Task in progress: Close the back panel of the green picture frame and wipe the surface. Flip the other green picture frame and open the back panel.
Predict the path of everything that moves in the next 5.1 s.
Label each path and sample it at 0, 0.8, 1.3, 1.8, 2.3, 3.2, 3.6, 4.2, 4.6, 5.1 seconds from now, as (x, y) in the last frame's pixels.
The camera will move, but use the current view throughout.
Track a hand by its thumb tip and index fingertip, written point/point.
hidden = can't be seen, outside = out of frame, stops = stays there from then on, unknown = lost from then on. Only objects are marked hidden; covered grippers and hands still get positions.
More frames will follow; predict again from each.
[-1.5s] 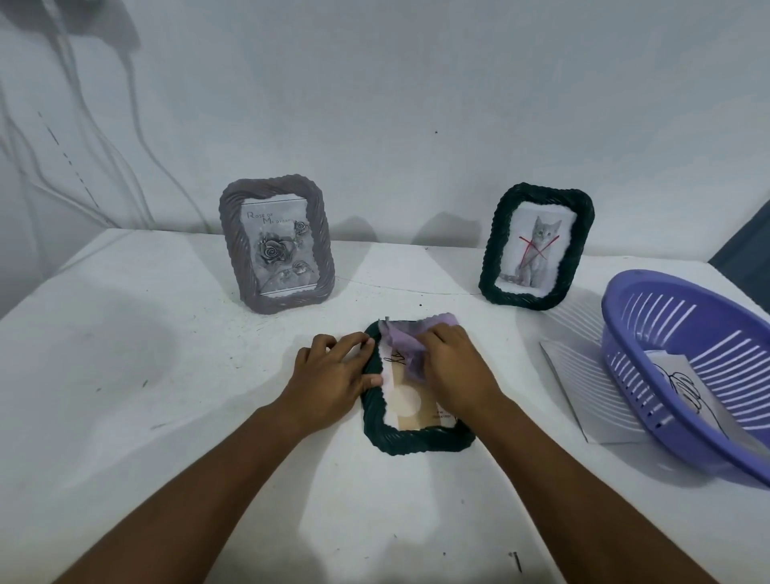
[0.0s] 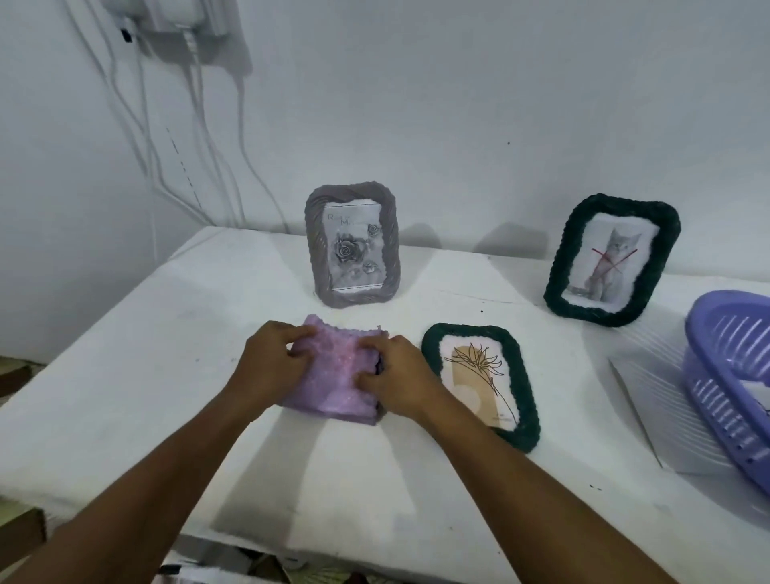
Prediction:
green picture frame with flower print: (481, 383) (476, 386) (486, 354) (487, 247) (486, 220) (483, 241) stops
green picture frame: (612, 260) (612, 260) (612, 260) (612, 260) (612, 260) (612, 260) (612, 260) (612, 260) (607, 263) (528, 311)
cat picture with white back: (612, 260) (612, 260) (612, 260) (612, 260) (612, 260) (612, 260) (612, 260) (609, 261) (605, 264) (529, 309)
left hand: (304, 348)/(315, 328) (424, 359)/(432, 341) (434, 353)/(439, 309) (439, 251)/(451, 200) (435, 229)/(456, 171) (431, 247)/(448, 194) (436, 247)/(443, 201) (580, 240)/(606, 201) (578, 246)/(593, 208) (497, 279)/(512, 239)
right hand: (359, 374)/(355, 340) (493, 364)/(501, 343) (525, 333)/(531, 308) (534, 234)/(536, 208) (516, 211)/(535, 168) (512, 236)/(534, 197) (515, 243)/(541, 197) (647, 245)/(654, 222) (649, 246)/(659, 228) (597, 293)/(586, 261)

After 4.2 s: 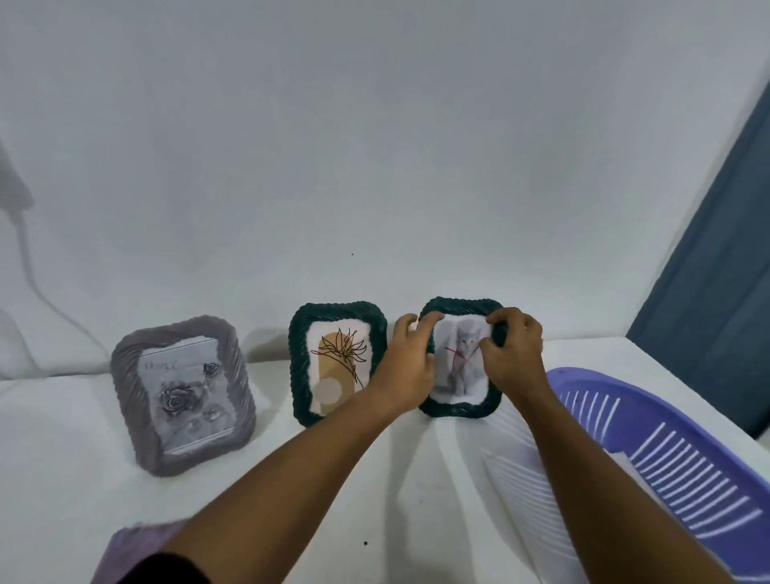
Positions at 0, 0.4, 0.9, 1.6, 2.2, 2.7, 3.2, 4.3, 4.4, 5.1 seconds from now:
green picture frame: (463, 358) (461, 359) (393, 437) (354, 513) (398, 499) (361, 570) (362, 571) (357, 570) stops
brown cardboard back panel: hidden hidden hidden hidden (392, 506) (357, 572) (358, 572) (356, 569) (355, 570) (353, 578)
cat picture with white back: (461, 359) (460, 360) (393, 434) (357, 503) hidden hidden hidden hidden hidden hidden
left hand: (426, 352)/(440, 311) (428, 353)/(434, 314) (347, 419)/(355, 371) (307, 449)/(311, 416) (356, 499)/(353, 468) (323, 557)/(316, 515) (329, 552)/(318, 501) (329, 552)/(315, 491) (329, 551)/(316, 489) outside
right hand: (485, 343)/(485, 321) (488, 342)/(491, 325) (449, 410)/(432, 379) (371, 425)/(370, 412) (424, 435)/(424, 419) (393, 503)/(390, 480) (384, 508)/(375, 482) (385, 506)/(374, 475) (385, 506)/(374, 474) outside

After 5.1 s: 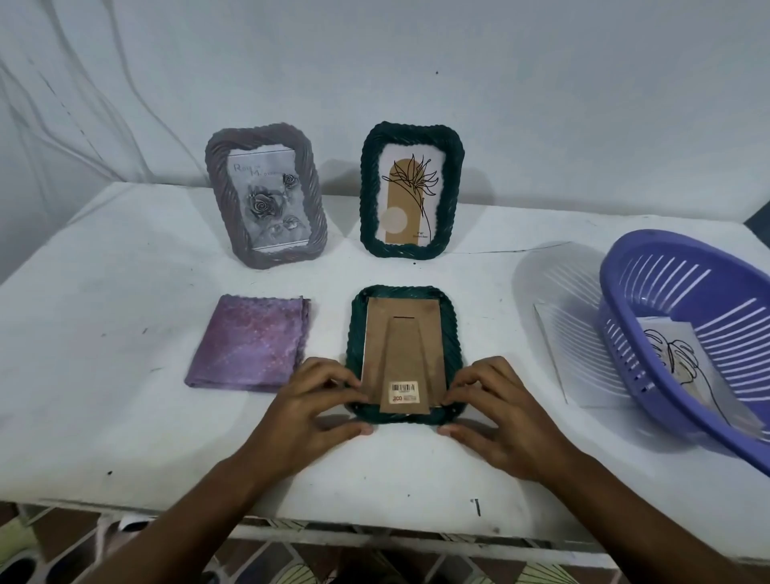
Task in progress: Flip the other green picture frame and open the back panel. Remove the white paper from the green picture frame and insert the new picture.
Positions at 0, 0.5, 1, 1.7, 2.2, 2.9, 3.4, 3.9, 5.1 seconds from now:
brown cardboard back panel: (404, 353) (403, 354) (403, 354) (406, 350) (404, 352) (407, 345) (339, 325) (302, 348) (300, 351)
left hand: (374, 424)/(370, 396) (373, 423)/(374, 401) (318, 352)/(312, 329) (439, 356)/(389, 320) (426, 351)/(384, 340) (428, 346)/(389, 333) (369, 320)/(324, 319) (322, 350)/(283, 342) (356, 326)/(352, 312)
right hand: (439, 426)/(443, 397) (439, 423)/(439, 412) (449, 370)/(442, 353) (460, 336)/(450, 320) (458, 336)/(450, 320) (459, 336)/(445, 310) (455, 335)/(444, 315) (446, 329)/(449, 311) (416, 329)/(439, 303)

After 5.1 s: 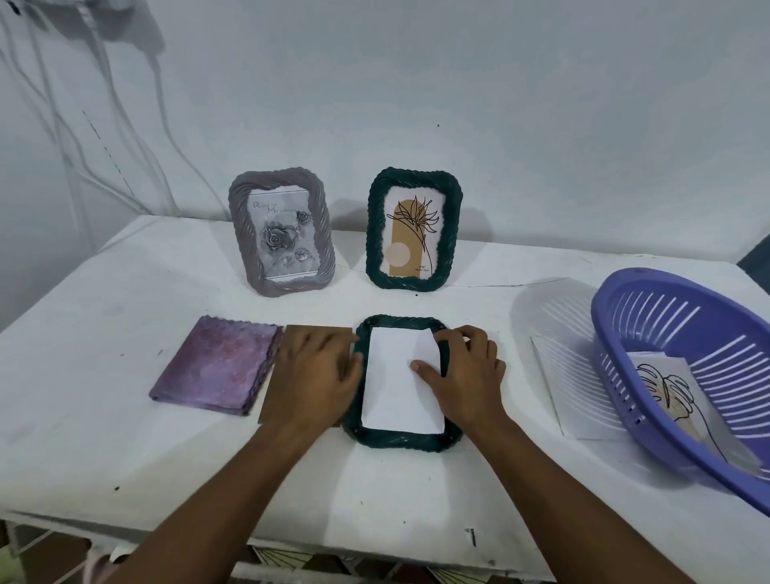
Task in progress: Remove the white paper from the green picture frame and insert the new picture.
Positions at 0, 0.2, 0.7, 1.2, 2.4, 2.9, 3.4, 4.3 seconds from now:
cat picture with white back: (403, 380) (403, 381) (404, 381) (441, 334) (583, 390) (577, 396) stops
leaf picture with white back: (668, 396) (668, 396) (668, 396) hidden hidden (675, 416) (668, 419) (620, 255)
left hand: (358, 352)/(356, 339) (386, 346)/(383, 323) (378, 343)/(376, 324) (410, 327)/(415, 292) (570, 378)/(562, 345) (630, 334)/(623, 307) (631, 346)/(619, 324) (565, 257)/(577, 234)
right hand: (415, 357)/(438, 333) (412, 358)/(434, 333) (417, 356)/(420, 332) (459, 302)/(464, 284) (623, 349)/(626, 312) (634, 380)/(658, 368) (623, 388)/(644, 368) (668, 242)/(678, 207)

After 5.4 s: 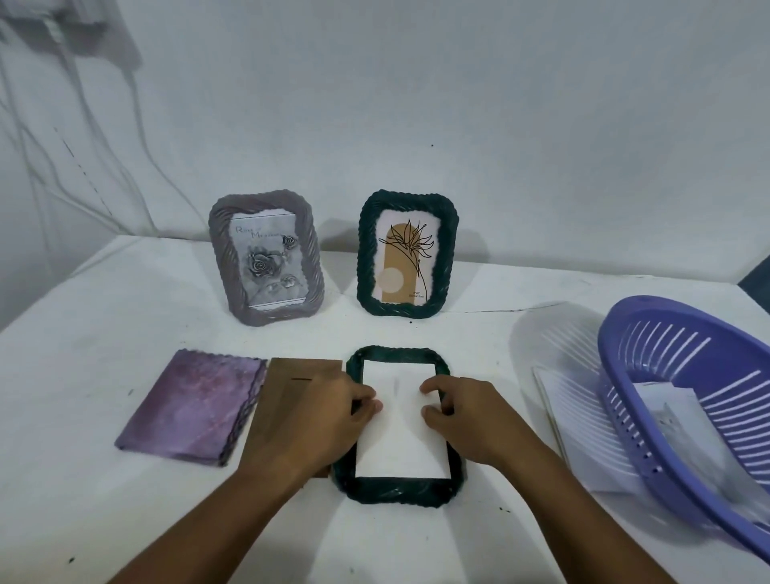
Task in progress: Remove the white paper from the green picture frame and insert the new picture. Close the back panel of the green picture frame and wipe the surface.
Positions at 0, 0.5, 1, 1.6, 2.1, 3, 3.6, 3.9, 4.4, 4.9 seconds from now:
brown cardboard back panel: (290, 413) (290, 413) (290, 413) (296, 413) (297, 415) (396, 417) stops
left hand: (384, 389)/(384, 383) (381, 386)/(380, 391) (379, 387)/(370, 400) (323, 407)/(297, 391) (311, 425)/(278, 414) (413, 417)/(374, 400) (417, 418)/(378, 404) (420, 419)/(377, 401) (411, 402)/(373, 395) (366, 378)/(367, 379)
right hand: (423, 399)/(418, 380) (420, 399)/(414, 379) (422, 397)/(412, 379) (435, 392)/(433, 365) (440, 394)/(440, 375) (467, 385)/(449, 373) (465, 385)/(449, 374) (462, 388)/(447, 377) (443, 392)/(437, 367) (432, 396)/(427, 370)

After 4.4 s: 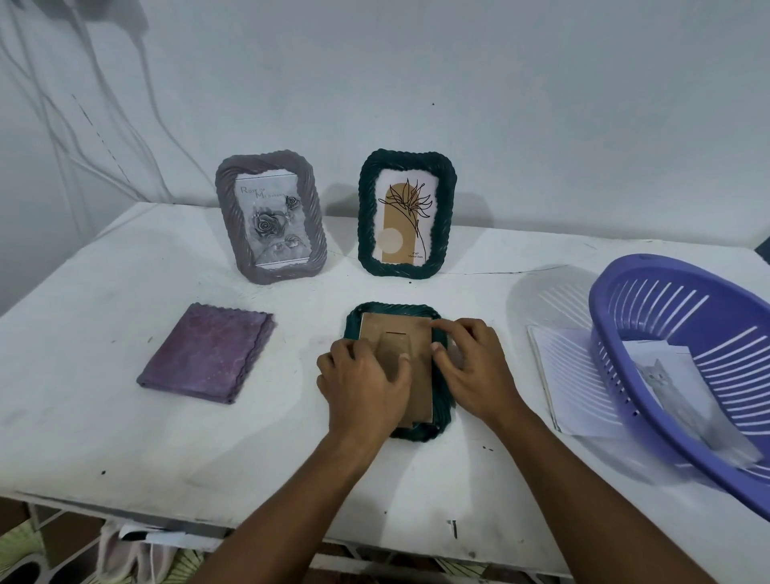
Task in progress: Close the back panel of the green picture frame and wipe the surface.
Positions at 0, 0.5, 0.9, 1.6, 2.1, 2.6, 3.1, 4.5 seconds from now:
left hand: (403, 349)/(369, 344) (362, 328)/(365, 331) (365, 326)/(364, 326) (317, 336)/(311, 322) (277, 359)/(263, 347) (375, 319)/(371, 299) (376, 323)/(371, 306) (360, 414)/(364, 400)
right hand: (436, 343)/(431, 321) (425, 348)/(422, 324) (425, 348)/(422, 325) (433, 342)/(431, 317) (432, 345)/(433, 320) (414, 338)/(429, 302) (417, 337)/(424, 312) (425, 421)/(429, 415)

